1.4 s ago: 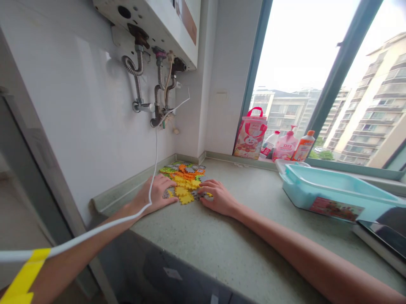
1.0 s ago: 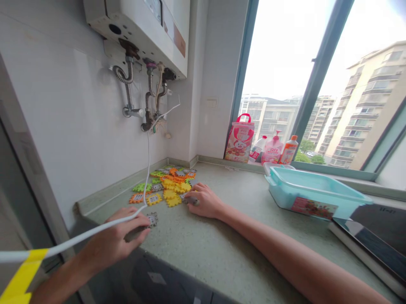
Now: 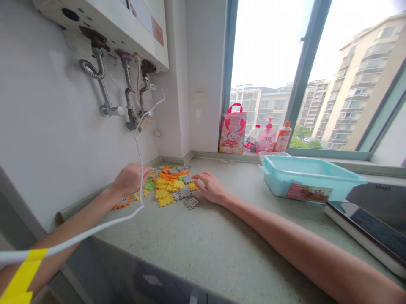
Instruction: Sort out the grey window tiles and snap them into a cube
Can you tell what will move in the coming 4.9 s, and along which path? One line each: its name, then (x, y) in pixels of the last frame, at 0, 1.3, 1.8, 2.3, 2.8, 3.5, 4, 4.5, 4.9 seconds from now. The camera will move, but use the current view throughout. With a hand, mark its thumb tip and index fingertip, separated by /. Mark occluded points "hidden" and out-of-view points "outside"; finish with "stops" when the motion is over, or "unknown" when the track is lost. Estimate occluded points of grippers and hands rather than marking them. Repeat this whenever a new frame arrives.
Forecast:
yellow tile: hidden (205, 177) (198, 166) stops
left hand: (150, 173)/(152, 173) (185, 189)/(190, 182) (179, 185)/(190, 184) (178, 175)/(180, 175) (169, 169)/(173, 169) (178, 176)/(175, 175) (186, 171)/(187, 166) (183, 184)/(184, 182) (163, 169)/(163, 164)
right hand: (194, 181)/(191, 181) (200, 178)/(201, 176) (180, 211)/(169, 202) (199, 181)/(204, 190) (209, 179)/(206, 176) (207, 178)/(208, 183) (205, 181)/(202, 174) (205, 186)/(201, 184) (205, 186)/(201, 184)

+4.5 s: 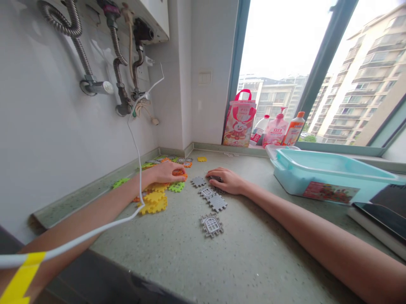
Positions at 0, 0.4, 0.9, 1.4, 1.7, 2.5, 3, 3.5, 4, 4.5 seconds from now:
grey window tile: hidden hidden (158, 159) (155, 149) (185, 164) (219, 198) stops
left hand: (185, 179)/(186, 176) (162, 161)/(162, 155) (161, 163)/(163, 156) (163, 152)/(159, 145) (190, 171)/(193, 160) (175, 166)/(168, 160) (172, 173)/(183, 162) (172, 168)/(171, 159) (174, 169)/(181, 171) (183, 174)/(191, 169)
right hand: (210, 182)/(205, 179) (211, 181)/(205, 179) (211, 181)/(205, 179) (211, 181)/(205, 179) (210, 180)/(205, 176) (212, 179)/(206, 171) (212, 179)/(206, 174) (212, 179)/(207, 173) (201, 159)/(198, 155) (197, 165)/(196, 166)

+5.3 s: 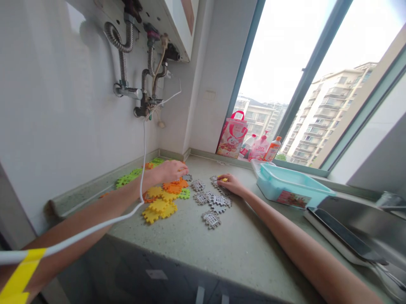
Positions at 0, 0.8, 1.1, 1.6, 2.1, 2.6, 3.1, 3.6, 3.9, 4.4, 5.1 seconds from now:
yellow tile: (225, 180) (250, 191) (251, 193) (242, 186) (215, 178) (190, 171) stops
plain grey tile: hidden hidden hidden (218, 192) (218, 192) (217, 190) (215, 189) (212, 189) (223, 186) (226, 199) (225, 197)
bunch of grey tiles: hidden hidden hidden hidden hidden hidden (263, 211) (259, 197) (253, 191) (250, 198) (246, 195)
left hand: (189, 174)/(190, 172) (188, 182)/(190, 182) (210, 191)/(214, 189) (205, 192)/(216, 183) (190, 176)/(195, 175) (213, 195)/(218, 193) (218, 201)/(231, 203) (211, 191)/(211, 188) (220, 190)/(221, 184) (224, 203)/(224, 198) (220, 202)/(223, 196)
right hand: (218, 182)/(217, 181) (249, 199)/(243, 198) (254, 196)/(245, 193) (246, 188)/(242, 188) (220, 171)/(213, 170) (252, 198)/(244, 198) (261, 219)/(259, 208) (261, 203)/(256, 194) (253, 195)/(251, 187) (246, 201)/(245, 196) (241, 199)/(241, 193)

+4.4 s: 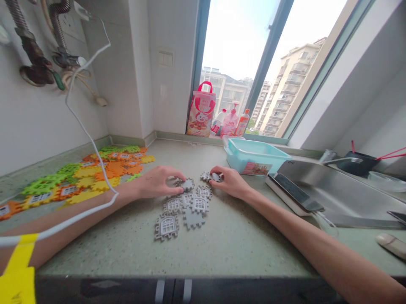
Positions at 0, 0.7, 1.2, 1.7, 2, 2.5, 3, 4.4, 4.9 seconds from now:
bunch of grey tiles: (215, 177) (211, 175) (201, 175) (205, 177) (214, 170) (214, 185) (229, 168) hidden hidden
left hand: (183, 190)/(186, 183) (181, 188)/(185, 181) (187, 190)/(189, 177) (187, 187)/(187, 168) (184, 185)/(184, 171) (178, 186)/(180, 173) (178, 185)/(180, 177) (179, 186)/(180, 181) (178, 186)/(179, 180)
right hand: (211, 182)/(211, 176) (206, 180)/(207, 174) (198, 181)/(197, 172) (204, 183)/(201, 174) (210, 176)/(211, 168) (210, 195)/(208, 185) (228, 175)/(223, 165) (228, 163)/(224, 151) (204, 204)/(196, 196)

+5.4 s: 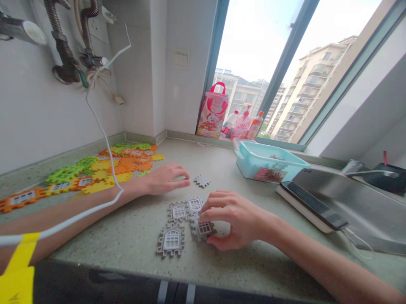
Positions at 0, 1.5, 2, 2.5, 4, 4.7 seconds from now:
grey arched window tile: (171, 240) (171, 240) (171, 240) (171, 240) (189, 187) (210, 196)
grey window tile: (204, 228) (218, 189) (215, 188) (215, 182) (210, 195) hidden
grey window tile: (178, 212) (196, 202) (195, 204) (207, 207) hidden hidden
left hand: (191, 185)/(190, 181) (194, 210)/(197, 196) (188, 211)/(195, 203) (190, 225)/(208, 201) (183, 191)/(186, 183) (202, 189)/(202, 181)
right hand: (209, 242)/(201, 229) (221, 196)/(213, 184) (212, 197)/(210, 186) (211, 190)/(210, 179) (209, 207)/(206, 195) (212, 210)/(207, 183)

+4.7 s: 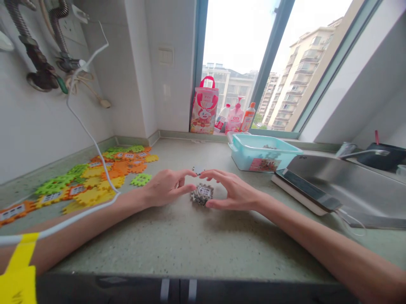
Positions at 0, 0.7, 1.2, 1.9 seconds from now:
stack of grey window tiles: (202, 196) (204, 197) (208, 181) (230, 154)
left hand: (195, 186)/(196, 178) (188, 186)/(188, 183) (190, 198)/(194, 189) (189, 197)/(193, 188)
right hand: (207, 205)/(199, 179) (209, 207)/(203, 194) (208, 191)/(206, 178) (231, 162)/(230, 152)

